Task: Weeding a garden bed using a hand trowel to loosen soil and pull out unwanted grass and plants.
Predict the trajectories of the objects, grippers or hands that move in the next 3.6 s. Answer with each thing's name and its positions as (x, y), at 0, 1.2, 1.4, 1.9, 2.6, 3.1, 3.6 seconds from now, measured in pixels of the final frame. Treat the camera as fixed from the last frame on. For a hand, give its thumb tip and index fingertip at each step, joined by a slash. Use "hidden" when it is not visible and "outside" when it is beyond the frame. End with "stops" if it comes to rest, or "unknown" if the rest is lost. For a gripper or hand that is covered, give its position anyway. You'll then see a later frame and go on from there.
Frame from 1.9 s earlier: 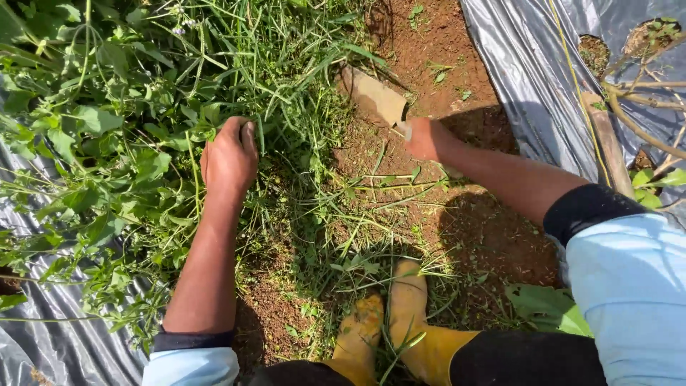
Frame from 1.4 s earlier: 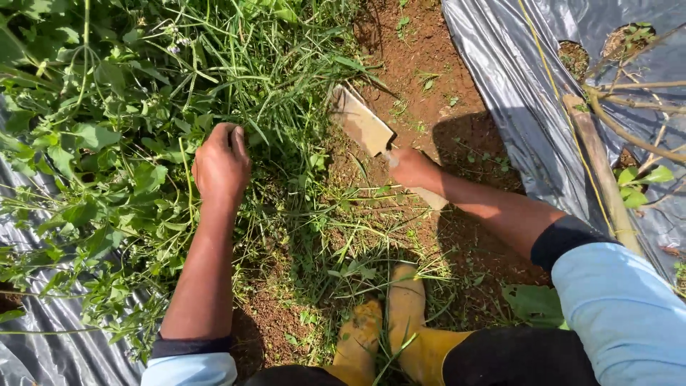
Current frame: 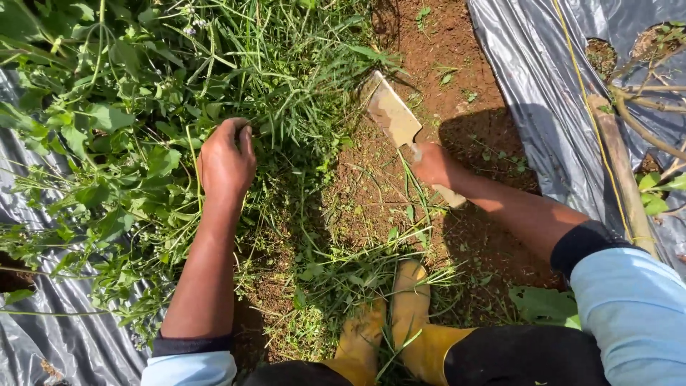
metal hand trowel with wooden handle: (401, 124) (389, 127) (365, 164) (369, 146) (361, 170) (359, 184) (357, 162)
left hand: (246, 133)/(250, 129) (253, 145)/(257, 138) (251, 146)/(256, 137) (254, 149)/(258, 139) (264, 151)/(265, 142) (264, 150)/(264, 140) (279, 160)/(282, 140)
right hand: (413, 172)/(413, 159) (398, 176)/(405, 166) (401, 189)/(394, 183) (396, 177)/(392, 173) (398, 196)/(390, 190) (403, 203)/(389, 199) (393, 179)/(382, 171)

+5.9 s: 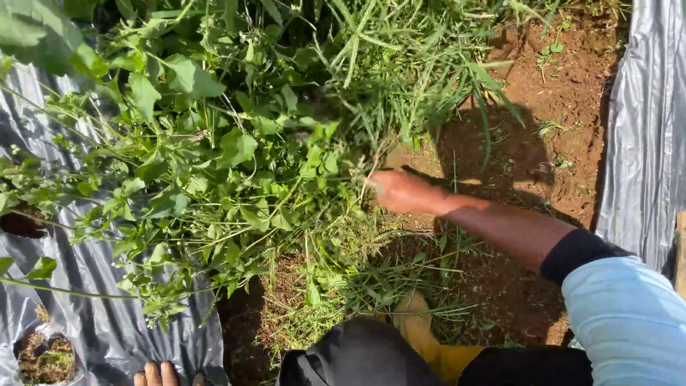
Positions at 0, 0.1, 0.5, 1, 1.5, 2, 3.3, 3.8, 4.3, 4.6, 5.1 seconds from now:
metal hand trowel with wooden handle: (364, 181) (365, 187) (374, 181) (374, 175) (367, 209) (373, 238) (382, 179) (382, 213) (365, 136) (340, 118) (325, 177)
clump of leafy green weeds: (236, 204) (236, 204) (236, 204) (236, 204) (236, 204) (221, 208) hidden (234, 262) stops
right hand: (383, 187)/(379, 188) (380, 194)/(388, 197) (395, 197)/(396, 151) (404, 183)/(406, 189) (400, 226)/(382, 210) (416, 251)/(412, 245) (425, 204)/(410, 195) (433, 216)/(413, 209) (401, 181)/(391, 154) (360, 157)/(357, 155) (366, 201)/(362, 203)

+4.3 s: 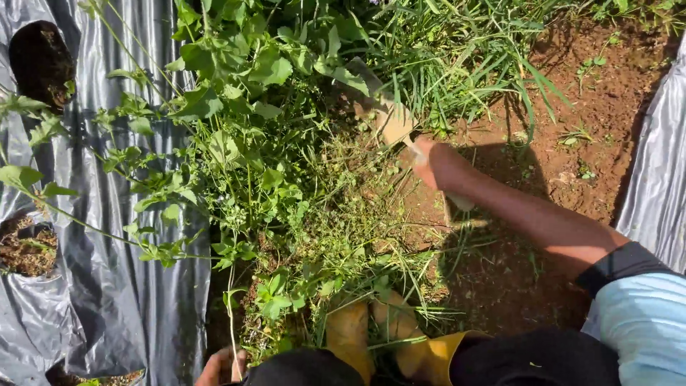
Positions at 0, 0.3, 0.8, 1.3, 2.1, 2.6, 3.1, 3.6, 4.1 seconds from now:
metal hand trowel with wooden handle: (393, 120) (373, 97) (345, 154) (363, 140) (404, 149) (394, 163) (395, 196) (388, 155) (398, 131)
clump of leafy green weeds: (241, 188) (241, 188) (241, 188) (241, 188) (241, 188) (256, 162) (254, 158) (247, 151) (261, 131)
left hand: (244, 352)/(240, 348) (256, 277)/(209, 254) (233, 261)/(227, 253) (215, 257)/(215, 260) (219, 233)/(216, 234) (234, 218)/(225, 213) (236, 214)/(233, 220) (242, 212)/(244, 220) (313, 178)/(265, 165)
right hand: (420, 171)/(414, 144) (383, 140)/(381, 137) (380, 185)/(375, 187) (397, 173)/(386, 167) (437, 187)/(430, 161) (427, 201)/(416, 185) (421, 200)/(440, 223) (428, 194)/(411, 183) (431, 179)/(426, 174)

